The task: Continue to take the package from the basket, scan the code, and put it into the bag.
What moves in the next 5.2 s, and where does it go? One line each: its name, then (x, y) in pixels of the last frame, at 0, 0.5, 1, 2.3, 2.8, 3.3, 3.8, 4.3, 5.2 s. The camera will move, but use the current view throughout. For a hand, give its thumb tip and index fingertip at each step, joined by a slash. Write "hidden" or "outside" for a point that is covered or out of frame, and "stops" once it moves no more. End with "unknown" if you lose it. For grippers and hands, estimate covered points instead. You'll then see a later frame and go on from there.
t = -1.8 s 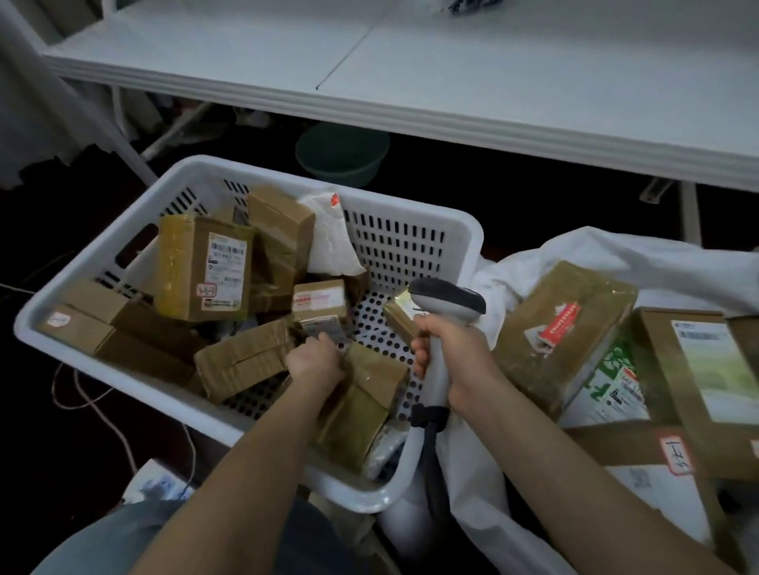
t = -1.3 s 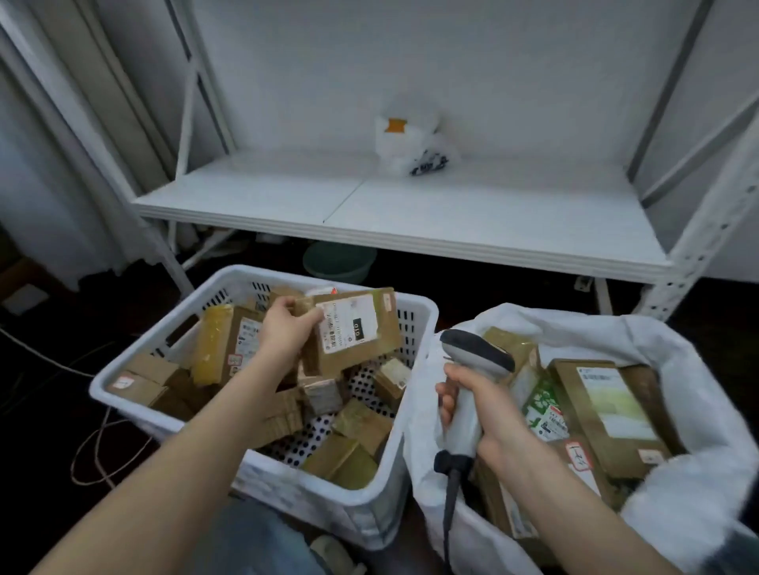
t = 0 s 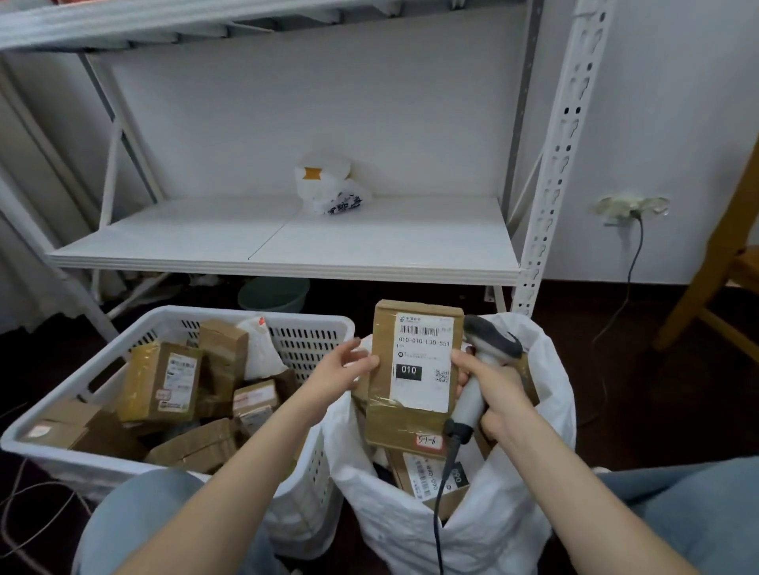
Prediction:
gray handheld barcode scanner: (480, 373) (473, 417) (462, 443) (464, 443) (510, 374) (426, 368) (312, 351) (313, 353) (439, 366)
brown box with 010 label and taped end: (414, 373) (405, 392) (408, 408) (407, 406) (452, 378) (501, 386) stops
white plastic mailer: (262, 347) (262, 347) (262, 347) (262, 347) (262, 347) (262, 347) (262, 347) (254, 322) (336, 346)
left hand: (379, 358)/(362, 340) (377, 389)/(369, 381) (380, 405)/(378, 394) (380, 404)/(375, 395) (431, 357)/(424, 358) (360, 375)/(366, 372) (278, 368)/(260, 358) (257, 334)/(257, 327) (300, 339)/(312, 337)
right hand: (446, 355)/(455, 363) (442, 404)/(446, 411) (430, 436)/(431, 455) (431, 440)/(433, 453) (486, 357)/(485, 364) (404, 358)/(405, 364) (299, 339)/(298, 343) (300, 348)/(300, 352) (404, 375)/(413, 371)

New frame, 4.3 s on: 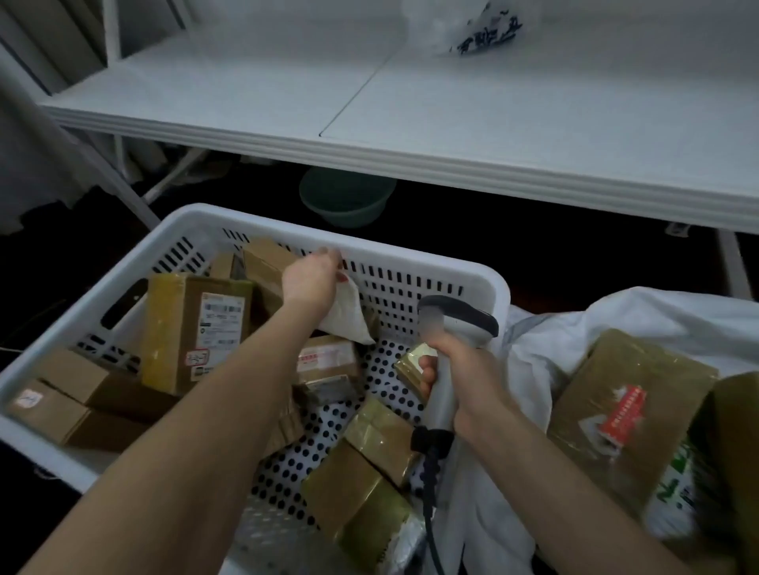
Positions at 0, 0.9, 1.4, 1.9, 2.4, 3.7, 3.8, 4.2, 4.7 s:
gray handheld barcode scanner: (447, 356) outside outside hidden hidden hidden hidden outside (591, 546)
white plastic mailer: (344, 308) (714, 527) outside (708, 491) (676, 476) (650, 438) (613, 399) (634, 499) (727, 520)
left hand: (333, 274)/(333, 263) outside outside outside outside/(687, 572) (672, 537)/(663, 536) (630, 469)/(619, 478) (692, 552)/(665, 477) (391, 443)/(376, 405)
right hand: (420, 338)/(420, 348) outside outside unknown

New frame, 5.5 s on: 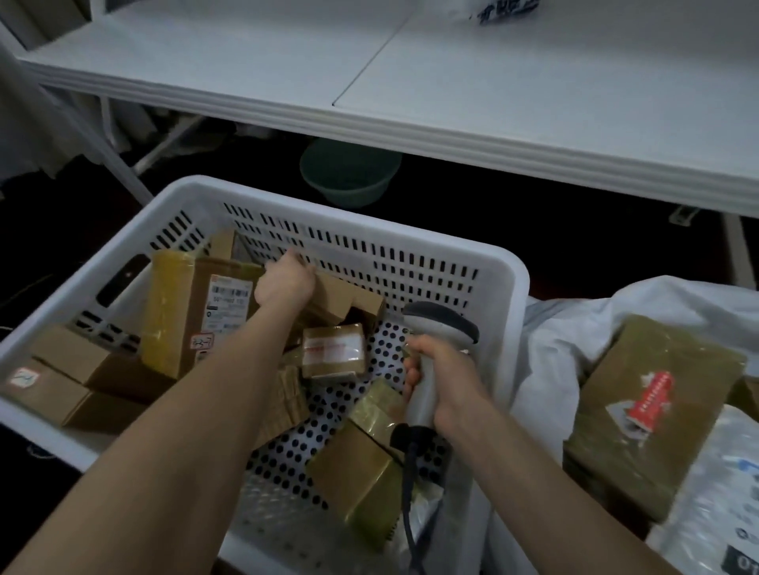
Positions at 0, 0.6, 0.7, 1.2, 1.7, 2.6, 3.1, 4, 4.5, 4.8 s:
gray handheld barcode scanner: (431, 356) (696, 549) outside outside hidden hidden hidden outside (514, 448) (431, 370)
flat brown box with 010 label and red sticker: (320, 296) (415, 306) (515, 346) outside (723, 532) (707, 521) (698, 493) (714, 472) outside outside
left hand: (311, 259)/(300, 262) (320, 375)/(331, 348) (412, 450)/(433, 428) outside outside/(684, 523) outside/(712, 543) outside/(680, 504) (752, 491)/(728, 451) (366, 405)/(350, 377) (351, 375)/(325, 324)
right hand: (400, 345)/(400, 350) (609, 491)/(606, 496) (748, 569)/(750, 559) outside unknown

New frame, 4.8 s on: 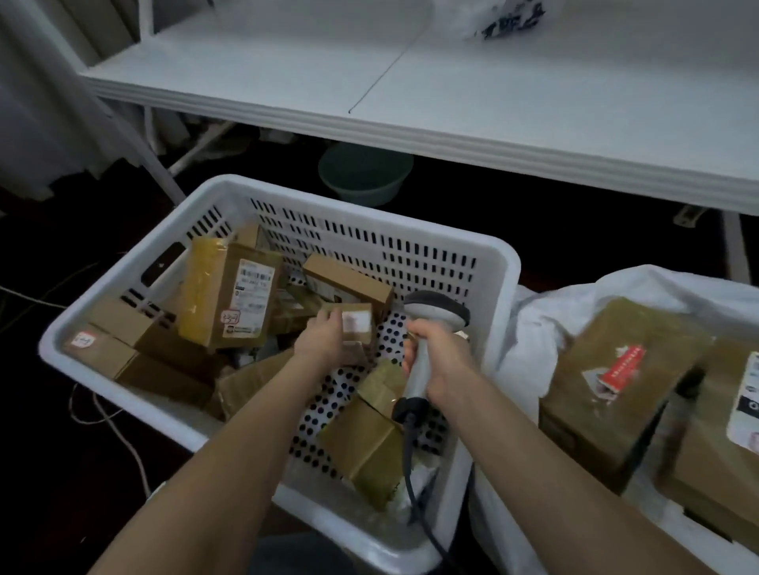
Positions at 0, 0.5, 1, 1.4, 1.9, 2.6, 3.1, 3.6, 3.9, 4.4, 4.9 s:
gray handheld barcode scanner: (427, 338) (433, 339) (622, 389) outside outside outside outside outside outside hidden outside
small brown box with white label and red-printed tape: (352, 331) (359, 335) (411, 275) (656, 420) outside outside (703, 446) (671, 477) (667, 474) (671, 448) (674, 493)
left hand: (359, 351)/(338, 307) (363, 340)/(342, 302) (372, 258)/(369, 265) (675, 373)/(660, 376) outside/(744, 486) outside/(745, 468) (720, 530)/(671, 443) (688, 551)/(634, 445) (679, 543)/(624, 445) (671, 487)/(614, 408) (688, 513)/(651, 479)
right hand: (402, 329)/(404, 336) (405, 329)/(406, 334) (563, 355)/(564, 345) outside outside outside outside outside outside outside outside

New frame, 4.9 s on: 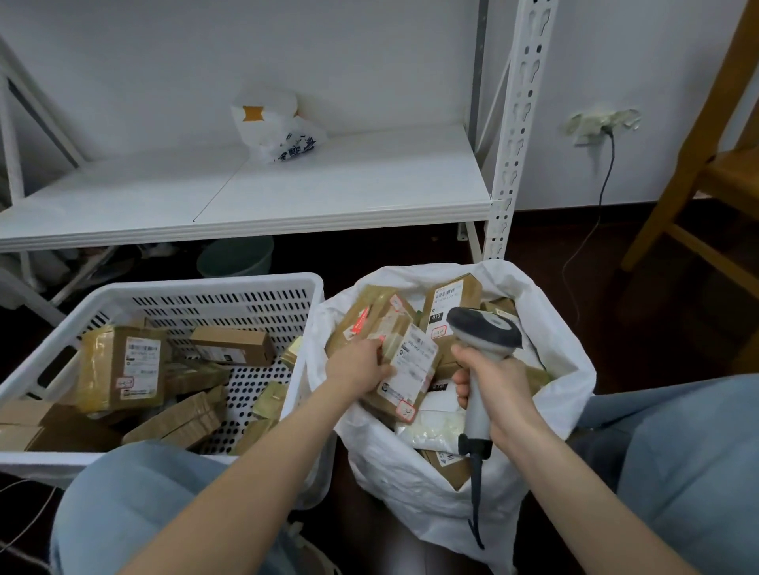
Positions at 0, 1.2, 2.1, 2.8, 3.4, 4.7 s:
gray handheld barcode scanner: (480, 362) (283, 336) (290, 327) (382, 319) (458, 347) (463, 360)
small brown box with white label and red-printed tape: (401, 366) (392, 407) stops
small brown box with yellowish tape and 010 label: (270, 402) (270, 402) (273, 383) (293, 305) (378, 340) (391, 345)
left hand: (391, 365)/(379, 359) (248, 384)/(238, 370) (256, 396)/(249, 369) (269, 349)/(253, 283) (336, 339)/(347, 337) (366, 360)/(355, 348)
right hand: (451, 349)/(452, 363) (261, 331)/(261, 338) (271, 324)/(273, 328) (357, 302)/(354, 310) (421, 337)/(429, 332) (435, 342)/(439, 342)

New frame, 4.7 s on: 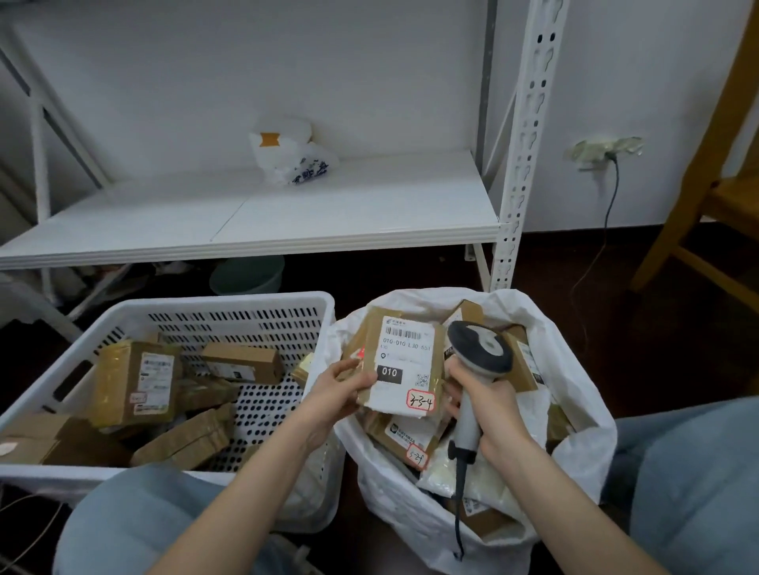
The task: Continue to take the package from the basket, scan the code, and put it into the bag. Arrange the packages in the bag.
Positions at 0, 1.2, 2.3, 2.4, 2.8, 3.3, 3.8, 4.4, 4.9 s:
gray handheld barcode scanner: (474, 379) (419, 407) (436, 410) (438, 410) (443, 397) (532, 334) (538, 299) (540, 324) (549, 301)
small brown box with yellowish tape and 010 label: (403, 364) (360, 353) (367, 352) (368, 352) (371, 346) (448, 329) (444, 336) (440, 348) (440, 348)
large white woven sack: (463, 433) (463, 433) (463, 433) (463, 433) (463, 433) (463, 433) (452, 421) (456, 429) (441, 409)
left hand: (378, 379)/(367, 367) (350, 380)/(336, 363) (358, 377)/(341, 360) (360, 375)/(340, 356) (362, 373)/(354, 356) (437, 319)/(417, 323) (451, 304)/(444, 291) (426, 297)/(409, 304) (400, 279)/(377, 267)
right hand: (447, 361)/(450, 361) (383, 411)/(391, 434) (401, 414)/(410, 436) (403, 414)/(412, 435) (405, 403)/(414, 424) (504, 325)/(502, 330) (512, 289)/(515, 298) (521, 327)/(534, 330) (530, 302)/(547, 298)

